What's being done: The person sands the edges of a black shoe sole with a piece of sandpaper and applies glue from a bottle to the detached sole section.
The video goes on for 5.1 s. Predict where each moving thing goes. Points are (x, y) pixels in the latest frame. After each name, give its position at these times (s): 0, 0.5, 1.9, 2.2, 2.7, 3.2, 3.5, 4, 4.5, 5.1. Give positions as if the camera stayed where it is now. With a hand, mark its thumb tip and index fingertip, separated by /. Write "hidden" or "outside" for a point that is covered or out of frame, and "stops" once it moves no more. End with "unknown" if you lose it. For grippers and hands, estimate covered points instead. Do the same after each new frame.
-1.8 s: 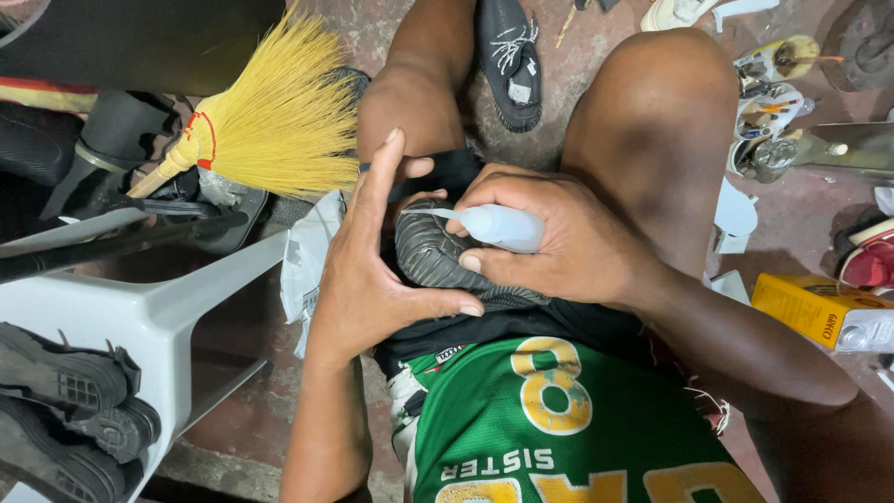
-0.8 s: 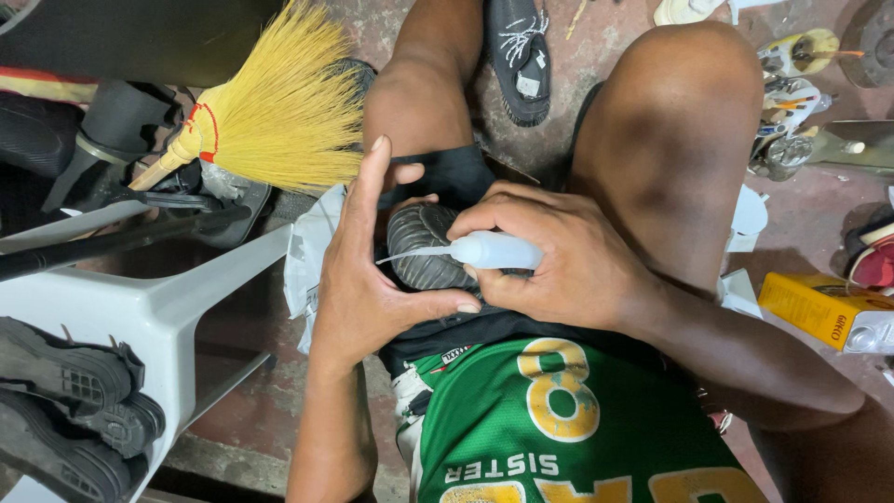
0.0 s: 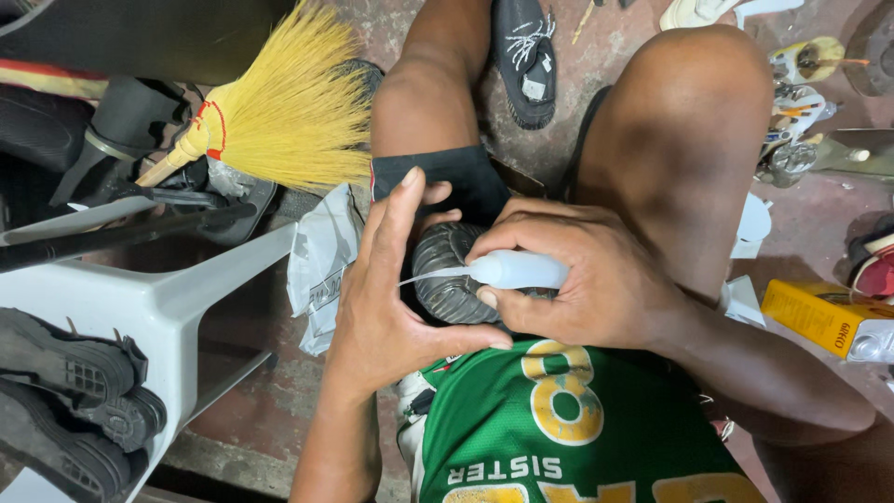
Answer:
black knit sneaker with ribbed sole: (450, 277) (461, 281) (464, 277) (461, 276) (463, 273) (476, 276) (476, 273) (460, 276) stops
small white glue bottle: (517, 271) (532, 249) (567, 305) (566, 307) (564, 307) (618, 281) (557, 253) (523, 258) stops
left hand: (509, 345)/(411, 171) (481, 341)/(428, 278) (480, 330)/(382, 243) (481, 329)/(392, 250) (482, 329)/(402, 260) (477, 317)/(422, 267) (452, 296)/(428, 267) (434, 307)/(408, 281) (446, 322)/(407, 282) (449, 319)/(409, 284)
right hand: (493, 297)/(479, 258) (495, 276)/(486, 262) (558, 311)/(569, 281) (567, 309)/(566, 287) (573, 307)/(564, 293) (587, 283)/(613, 245) (550, 269)/(551, 236) (519, 270)/(508, 253) stops

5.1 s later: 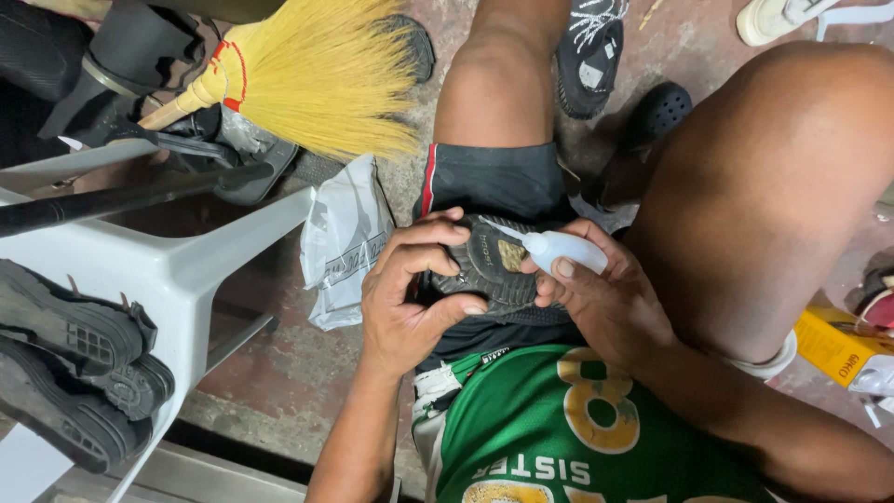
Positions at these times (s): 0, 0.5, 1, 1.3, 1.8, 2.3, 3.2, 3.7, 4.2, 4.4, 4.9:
black knit sneaker with ribbed sole: (499, 264) (500, 261) (494, 263) (493, 255) (540, 209) (486, 181) (495, 178) (503, 124) (539, 80) (545, 75) (539, 82)
small white glue bottle: (564, 251) (566, 248) (575, 246) (575, 245) (648, 210) (536, 222) (540, 223) (583, 212) (588, 206) (596, 201) (664, 277)
left hand: (489, 309)/(450, 266) (491, 301)/(450, 264) (505, 327)/(432, 198) (501, 299)/(434, 179) (559, 311)/(497, 281) (483, 329)/(418, 243) (456, 207)/(435, 219) (492, 183)/(464, 193) (538, 133)/(501, 159) (547, 134)/(487, 169) (549, 143)/(467, 184)
right hand: (559, 262)/(549, 245) (560, 259)/(551, 243) (577, 253)/(560, 239) (585, 256)/(563, 239) (665, 229)/(626, 200) (552, 227)/(528, 215) (539, 235)/(539, 214) (563, 235)/(576, 180) (549, 230)/(573, 170) (560, 227)/(584, 167) (631, 285)/(666, 250)

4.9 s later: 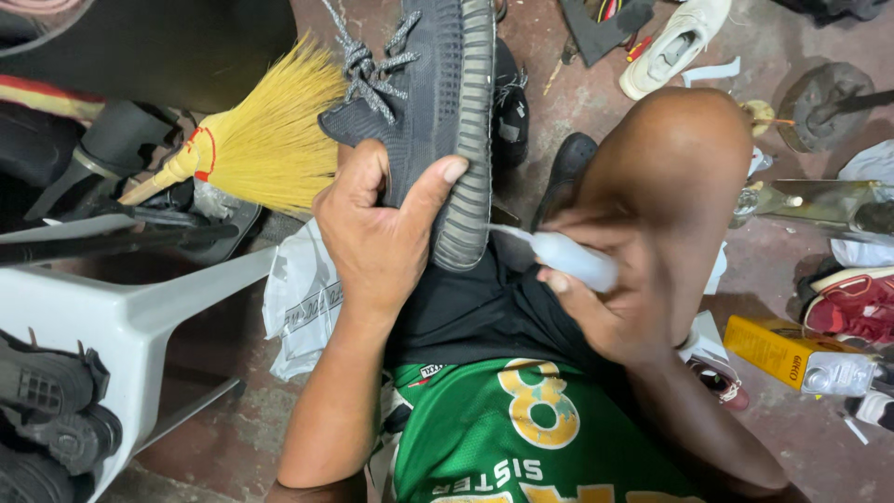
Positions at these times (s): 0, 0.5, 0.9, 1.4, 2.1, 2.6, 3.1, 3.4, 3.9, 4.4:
black knit sneaker with ribbed sole: (433, 112) (433, 109) (430, 110) (436, 114) (434, 108) (439, 127) (435, 131) (424, 137) (424, 133) (431, 138)
small white glue bottle: (573, 260) (588, 284) (577, 283) (575, 283) (628, 239) (553, 233) (555, 224) (552, 219) (553, 226) (551, 229)
left hand: (450, 157)/(390, 198) (451, 148)/(381, 197) (449, 146)/(379, 195) (454, 149)/(383, 196) (436, 139)/(409, 180) (440, 152)/(436, 164) (446, 173)/(446, 169) (439, 172)/(444, 162) (449, 175)/(449, 163) (433, 186)/(434, 162)
right hand: (549, 272)/(569, 236) (566, 279)/(594, 258) (562, 275)/(578, 261) (567, 278)/(574, 263) (604, 255)/(628, 221) (515, 247)/(534, 210) (511, 235)/(523, 209) (507, 231)/(517, 207) (499, 236)/(523, 204) (511, 245)/(519, 222)

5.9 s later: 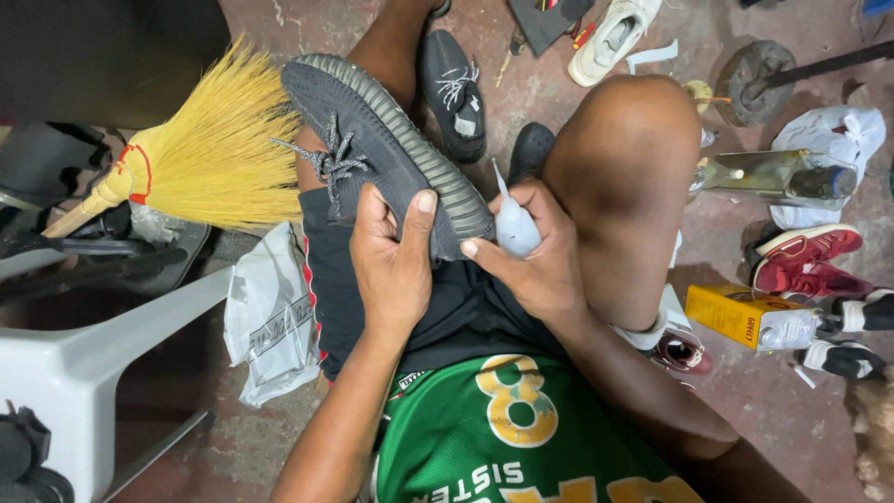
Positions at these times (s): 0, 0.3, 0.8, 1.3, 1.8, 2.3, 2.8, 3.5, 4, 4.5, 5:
black knit sneaker with ribbed sole: (384, 156) (387, 145) (388, 171) (415, 214) (425, 244) (452, 260) (385, 195) (477, 84) (457, 93) (465, 87) (478, 88)
small white glue bottle: (515, 226) (514, 232) (518, 231) (518, 235) (574, 226) (609, 214) outside outside outside hidden hidden
left hand: (427, 196)/(422, 195) (424, 195)/(417, 191) (390, 233)/(388, 213) (386, 304)/(398, 270) (403, 342)/(407, 317) (422, 371)/(417, 349) (335, 260)/(349, 205) (453, 88)/(460, 79) (443, 106)/(445, 106) (450, 98)/(451, 89) (455, 82)/(450, 75)
right hand: (467, 246)/(496, 213) (461, 254)/(497, 216) (488, 232)/(488, 223) (457, 253)/(472, 229) (497, 229)/(502, 215) (521, 215)/(519, 196) (876, 191)/(807, 183) (756, 36)/(747, 41) (709, 17)/(725, 20) unknown

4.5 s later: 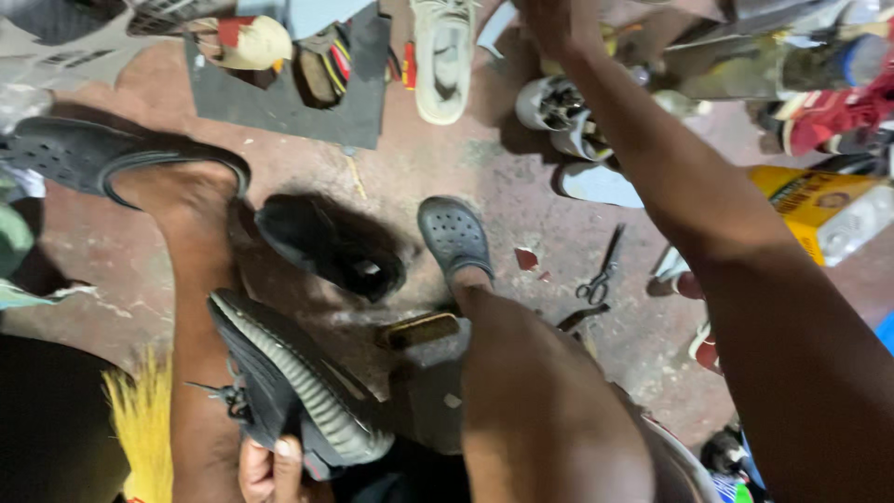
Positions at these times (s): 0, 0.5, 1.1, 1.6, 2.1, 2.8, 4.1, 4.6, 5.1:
black knit sneaker with ribbed sole: (293, 384) (300, 420) (325, 499) outside outside outside outside outside outside
small red piece of sandpaper: (525, 258) (534, 259) (544, 261) outside outside outside outside outside outside
left hand: (286, 437)/(283, 401) (269, 486)/(265, 426) outside outside outside outside outside outside outside

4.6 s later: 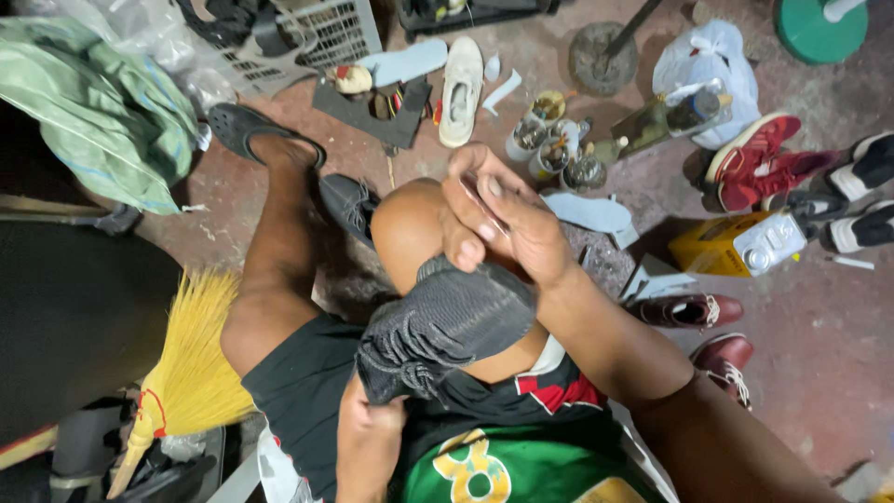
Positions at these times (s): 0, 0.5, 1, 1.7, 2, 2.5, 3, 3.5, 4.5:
black knit sneaker with ribbed sole: (444, 324) (386, 335) (387, 342) (357, 360) (353, 355) (350, 352) (346, 350) (351, 350) (350, 340)
small red piece of sandpaper: (483, 207) (531, 257) (500, 307) (510, 301) (500, 322) (498, 322) (503, 323) (497, 327) (508, 312)
left hand: (401, 390)/(409, 356) (371, 373)/(360, 341) (392, 383)/(381, 346) (401, 410)/(389, 373) (402, 409)/(391, 372) (394, 408)/(382, 369) (387, 405)/(369, 360) (384, 400)/(367, 362) (360, 387)/(341, 354)
right hand: (494, 185)/(460, 179) (543, 248)/(522, 234) (483, 323)/(481, 312) (493, 313)/(487, 296) (479, 363)/(471, 328) (478, 350)/(461, 332) (484, 350)/(460, 329) (480, 350)/(455, 330) (497, 337)/(461, 313)

